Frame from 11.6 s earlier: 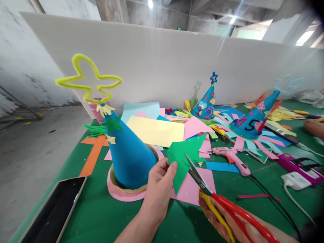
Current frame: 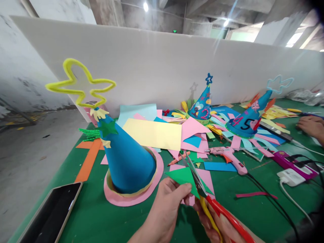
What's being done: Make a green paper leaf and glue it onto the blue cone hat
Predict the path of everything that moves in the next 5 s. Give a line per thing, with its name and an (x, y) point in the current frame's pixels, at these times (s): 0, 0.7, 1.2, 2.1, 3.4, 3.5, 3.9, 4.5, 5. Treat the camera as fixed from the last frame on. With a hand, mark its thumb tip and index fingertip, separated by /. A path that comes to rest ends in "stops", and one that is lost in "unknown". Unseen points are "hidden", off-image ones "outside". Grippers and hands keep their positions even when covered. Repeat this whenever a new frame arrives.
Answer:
green paper triangle: (183, 178) (182, 184) (209, 189) (195, 211) (174, 186) stops
red and yellow scissors: (206, 198) (206, 180) (235, 191) (222, 200) (202, 164) (203, 164) (204, 163) (203, 161) (199, 164)
notched green paper offcut: hidden (193, 172) (198, 183) (206, 197) (191, 175) stops
left hand: (194, 183)/(193, 188) (189, 185)/(189, 194) unknown
right hand: (210, 207)/(194, 208) (195, 191)/(195, 182) (217, 198)/(217, 186) (209, 217)/(205, 197) (200, 177)/(200, 163) (202, 177)/(202, 163) (201, 177)/(203, 164) (203, 172)/(205, 158) (203, 172)/(203, 160)

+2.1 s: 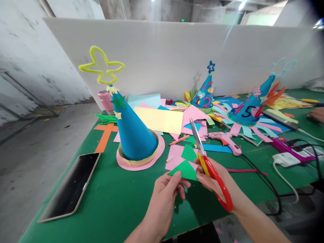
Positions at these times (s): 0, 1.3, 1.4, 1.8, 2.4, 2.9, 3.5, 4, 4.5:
green paper triangle: (184, 170) (170, 156) (170, 156) (170, 156) (170, 156) (170, 156) (167, 153) (167, 151) (170, 150)
red and yellow scissors: (205, 159) (197, 142) (198, 142) (198, 142) (198, 140) (195, 143) (190, 140) stops
notched green paper offcut: (190, 153) (182, 146) (182, 146) (183, 146) (181, 142) stops
left hand: (182, 172)/(187, 184) (168, 158)/(172, 168) (168, 158)/(172, 168) (169, 158)/(172, 168) (170, 158)/(172, 168) (169, 156)/(172, 167) (166, 155)/(170, 165) (164, 153)/(167, 160) (161, 152)/(166, 158)
right hand: (195, 173)/(194, 164) (195, 154)/(196, 143) (196, 154)/(197, 143) (196, 154)/(198, 144) (198, 150)/(201, 140) (198, 151)/(199, 142) (189, 147)/(188, 142) (171, 151)/(175, 157) (175, 149)/(178, 155)

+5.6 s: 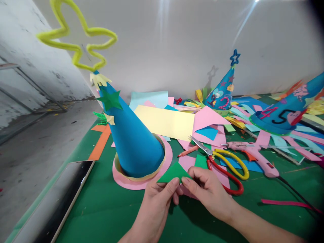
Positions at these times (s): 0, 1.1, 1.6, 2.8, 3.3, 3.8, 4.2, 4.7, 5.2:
green paper triangle: (174, 173) (183, 179) (182, 179) (192, 197) (186, 196) (186, 191) (186, 191) (186, 191) (187, 188)
orange marker pen: (188, 151) (188, 151) (188, 151) (188, 151) (188, 151) (187, 155) (188, 158) (192, 154) (206, 192)
left hand: (182, 179)/(183, 193) (183, 180)/(189, 199) (183, 181)/(189, 199) (188, 195)/(181, 214) (188, 232)/(192, 214) outside/(196, 209) (196, 240)/(196, 204) (197, 241)/(196, 202) (195, 234)/(197, 198)
right hand: (183, 178)/(193, 191) (186, 172)/(195, 180) (185, 172)/(193, 179) (197, 153)/(192, 147) (191, 153)/(186, 150) (190, 155)/(185, 153) (189, 165)/(184, 164) (191, 160)/(187, 159) (201, 195)/(194, 178)

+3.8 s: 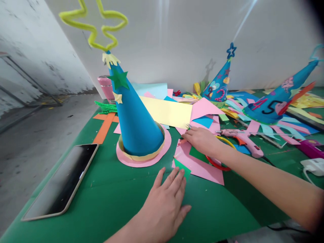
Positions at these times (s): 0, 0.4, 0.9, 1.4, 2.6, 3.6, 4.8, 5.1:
orange marker pen: (184, 140) (184, 142) (188, 139) (199, 169) (209, 154) (204, 145) (208, 143) (203, 149)
left hand: (190, 207)/(191, 181) (190, 202)/(191, 177) (190, 202)/(191, 176) (189, 198)/(192, 173) (186, 195)/(187, 172) (188, 200)/(190, 174) (190, 200)/(191, 177) (191, 204)/(191, 178)
right hand: (186, 140)/(182, 139) (185, 145)/(181, 144) (187, 142)/(183, 142) (195, 169)/(189, 157) (204, 147)/(197, 141) (198, 145)/(192, 146) (199, 143)/(198, 151) (193, 150)/(190, 155)

